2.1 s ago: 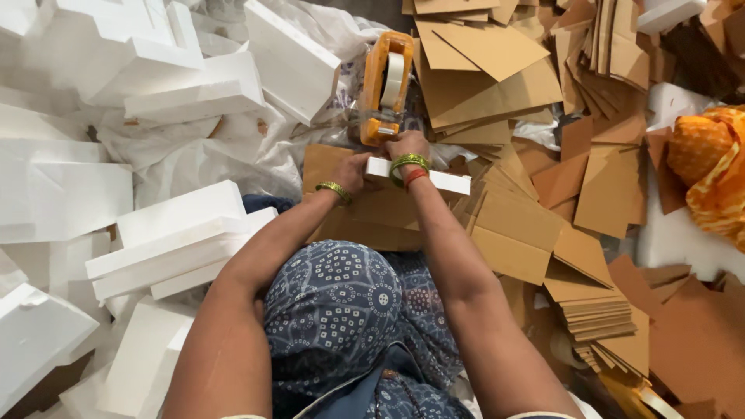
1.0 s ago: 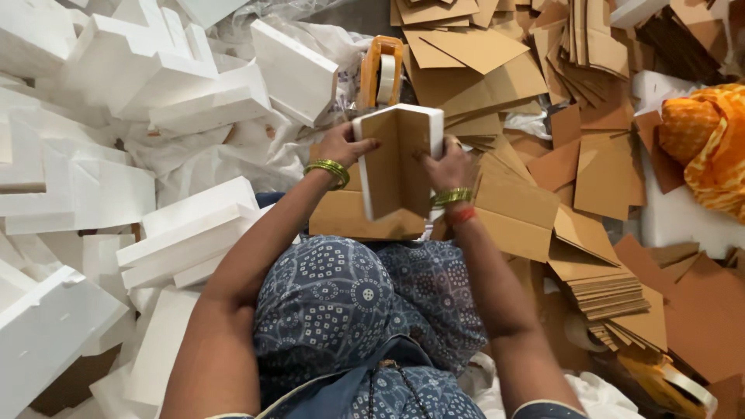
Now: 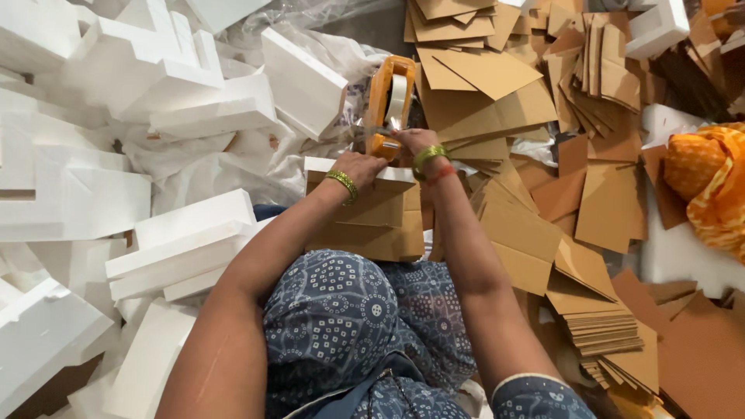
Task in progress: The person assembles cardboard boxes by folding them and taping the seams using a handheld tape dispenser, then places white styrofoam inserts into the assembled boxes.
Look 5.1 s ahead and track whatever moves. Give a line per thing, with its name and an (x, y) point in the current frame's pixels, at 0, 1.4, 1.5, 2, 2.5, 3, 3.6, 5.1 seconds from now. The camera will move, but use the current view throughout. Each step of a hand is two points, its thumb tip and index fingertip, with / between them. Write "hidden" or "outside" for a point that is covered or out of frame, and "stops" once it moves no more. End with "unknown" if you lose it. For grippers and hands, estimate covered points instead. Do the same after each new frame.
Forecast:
white foam corner piece with cardboard lining: (359, 190) (357, 193) (356, 192) (354, 194) (357, 197) (356, 196) (354, 198) (380, 189)
left hand: (376, 183)/(380, 170) (369, 174)/(372, 176) (369, 174)/(372, 176) (370, 177)/(373, 177) (374, 178)/(374, 177) (373, 182)/(377, 177) (369, 182)/(380, 148) (349, 174)/(360, 152)
right hand: (393, 135)/(395, 140) (395, 147)/(395, 156) (391, 147)/(393, 158) (392, 157)/(393, 159) (408, 157)/(407, 157) (396, 163)/(390, 172) (382, 168)/(390, 178) (438, 175)/(437, 162)

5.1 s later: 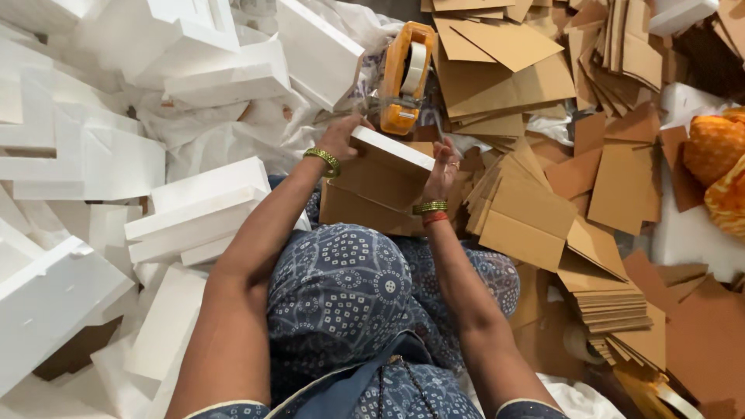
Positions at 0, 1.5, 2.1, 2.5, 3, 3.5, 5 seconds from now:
white foam corner piece with cardboard lining: (388, 166) (428, 173) (423, 179) (424, 179) (425, 183) (427, 252) hidden
white L-shaped foam corner piece: (200, 207) (200, 207) (200, 207) (200, 207) (200, 207) (200, 207) (242, 165)
left hand: (357, 151)/(368, 128) (396, 166)/(401, 144) (395, 171)/(394, 152) (393, 163)/(391, 151) (396, 174)/(394, 154) (327, 174)/(324, 139) (263, 189)/(248, 160)
right hand: (447, 152)/(446, 139) (400, 169)/(397, 173) (402, 124)/(400, 132) (397, 125)/(403, 132) (406, 142)/(415, 137) (447, 227)/(438, 222) (570, 279)/(622, 194)

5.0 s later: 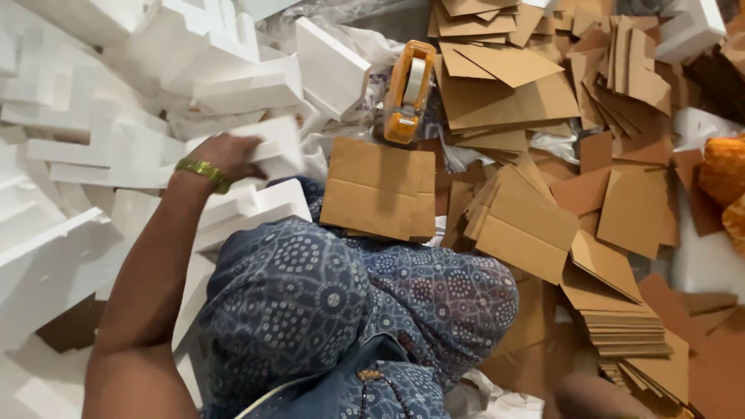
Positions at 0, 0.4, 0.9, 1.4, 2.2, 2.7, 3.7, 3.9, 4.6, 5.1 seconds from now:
white L-shaped foam corner piece: (250, 157) (396, 138) (384, 184) (416, 166) (378, 162) (385, 167) (386, 169) (386, 168) (388, 171) (352, 184)
creased brown cardboard sheet: (380, 187) (380, 187) (380, 187) (371, 135) (375, 117) (390, 125) (401, 127) (400, 129) (397, 132) (326, 185)
creased brown cardboard sheet: (527, 233) (527, 233) (527, 233) (527, 233) (527, 233) (527, 233) (527, 233) (520, 205) (540, 214) (400, 163)
left hand: (268, 180)/(256, 153) (410, 172)/(412, 156) (355, 143)/(355, 136) (354, 126)/(358, 115) (365, 159)/(364, 140) (367, 160)/(371, 140) (365, 160)/(369, 138) (366, 160)/(370, 140) (363, 158)/(371, 143) (380, 158)/(386, 143)
right hand: (542, 263)/(586, 177) (421, 175)/(429, 136) (416, 205)/(426, 166) (448, 170)/(457, 147) (404, 154)/(414, 125) (408, 167)/(410, 135) (484, 234)/(478, 218) (477, 234)/(491, 199) (530, 218)/(534, 186) (385, 198)/(381, 177)

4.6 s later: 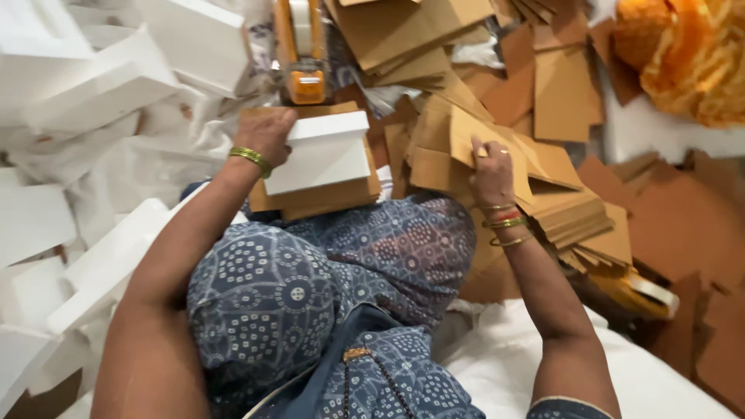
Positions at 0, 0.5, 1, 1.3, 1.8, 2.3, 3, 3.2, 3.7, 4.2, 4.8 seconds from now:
white L-shaped foam corner piece: (318, 151) (284, 177) (314, 138) (309, 139) (309, 144) (285, 147) (289, 147) (286, 146) (288, 149) (288, 151) (285, 155)
creased brown cardboard sheet: (305, 114) (254, 196) (263, 116) (279, 112) (293, 116) (272, 124) hidden hidden hidden hidden hidden
creased brown cardboard sheet: (489, 157) (319, 152) (312, 160) (307, 159) (306, 165) (279, 172) stops
left hand: (286, 145)/(288, 126) (305, 139)/(307, 119) (286, 143)/(288, 125) (279, 137)/(285, 124) (279, 140)/(280, 125) (294, 145)/(297, 122) (301, 152)/(304, 123) (302, 150)/(306, 126) (292, 143)/(301, 128) stops
right hand: (480, 159)/(476, 125) (321, 188)/(308, 166) (302, 189)/(289, 161) (369, 139)/(367, 141) (359, 139)/(361, 110) (330, 146)/(319, 117) (320, 77)/(313, 76) (334, 120)/(331, 124) (334, 150)/(334, 146) (342, 97)/(346, 98) (321, 104)/(327, 109)

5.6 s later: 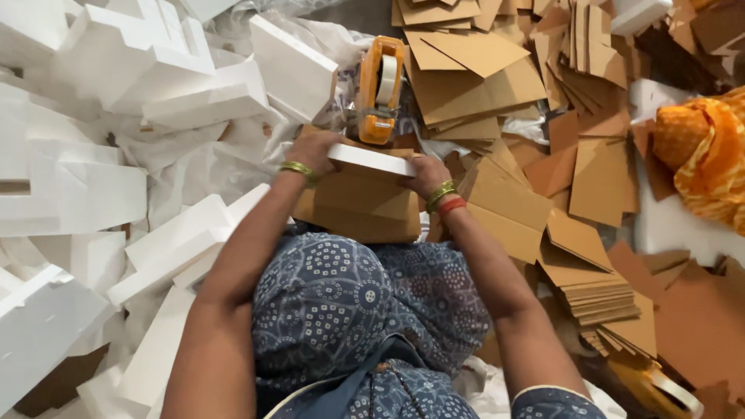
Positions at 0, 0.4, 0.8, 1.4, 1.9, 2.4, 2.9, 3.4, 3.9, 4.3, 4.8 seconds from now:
white L-shaped foam corner piece: (367, 171) (397, 172) (393, 166) (404, 175) (397, 177) (404, 180) (407, 186) (405, 186) (399, 153) (355, 169) (348, 165)
creased brown cardboard sheet: (361, 191) (391, 193) (390, 190) (394, 195) (390, 200) (394, 202) (398, 207) (399, 206) (396, 172) (353, 189) (346, 187)
left hand: (337, 167)/(344, 146) (370, 166)/(367, 142) (375, 167)/(378, 143) (371, 173)/(378, 148) (373, 174)/(375, 154) (378, 180)/(375, 158) (379, 174)/(366, 149) (365, 172)/(369, 158) (380, 163)/(374, 133) (366, 159)/(374, 150) (359, 157)/(365, 149)
right hand: (397, 185)/(400, 163) (403, 116)/(402, 118) (391, 124)/(389, 130) (376, 178)/(376, 176) (388, 131)/(392, 134) (378, 130)/(380, 138) (367, 157)/(375, 144) (390, 185)/(384, 157) (415, 172)/(418, 167) (421, 132)/(422, 131) (390, 123)/(387, 131)

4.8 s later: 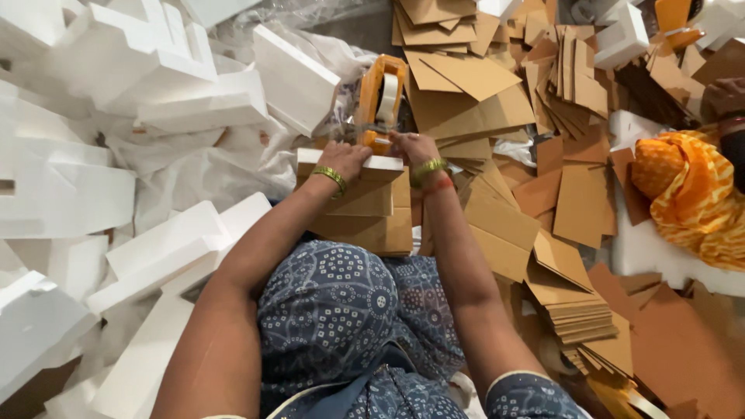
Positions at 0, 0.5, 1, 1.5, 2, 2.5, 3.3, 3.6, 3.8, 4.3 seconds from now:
white L-shaped foam corner piece: (349, 173) (351, 174) (350, 177) (347, 180) (345, 181) (350, 181) (393, 183) (401, 184) stops
creased brown cardboard sheet: (347, 194) (349, 194) (347, 198) (345, 200) (343, 201) (344, 203) (387, 204) (387, 202) (392, 207) (396, 204)
left hand: (361, 166)/(367, 158) (356, 171)/(367, 163) (356, 170)/(366, 167) (353, 175)/(364, 169) (354, 175)/(363, 168) (361, 171)/(363, 161) (368, 183)/(370, 160) (376, 176)/(380, 161) (374, 176)/(383, 164) (379, 187)/(379, 167)
right hand: (393, 134)/(390, 142) (383, 190)/(382, 190) (415, 159)/(417, 157) (380, 148)/(384, 156) (383, 149)/(381, 150) (382, 188)/(385, 168) (386, 127)/(387, 131) (387, 166)/(381, 171) (377, 193)/(374, 192) (407, 171)/(406, 174)

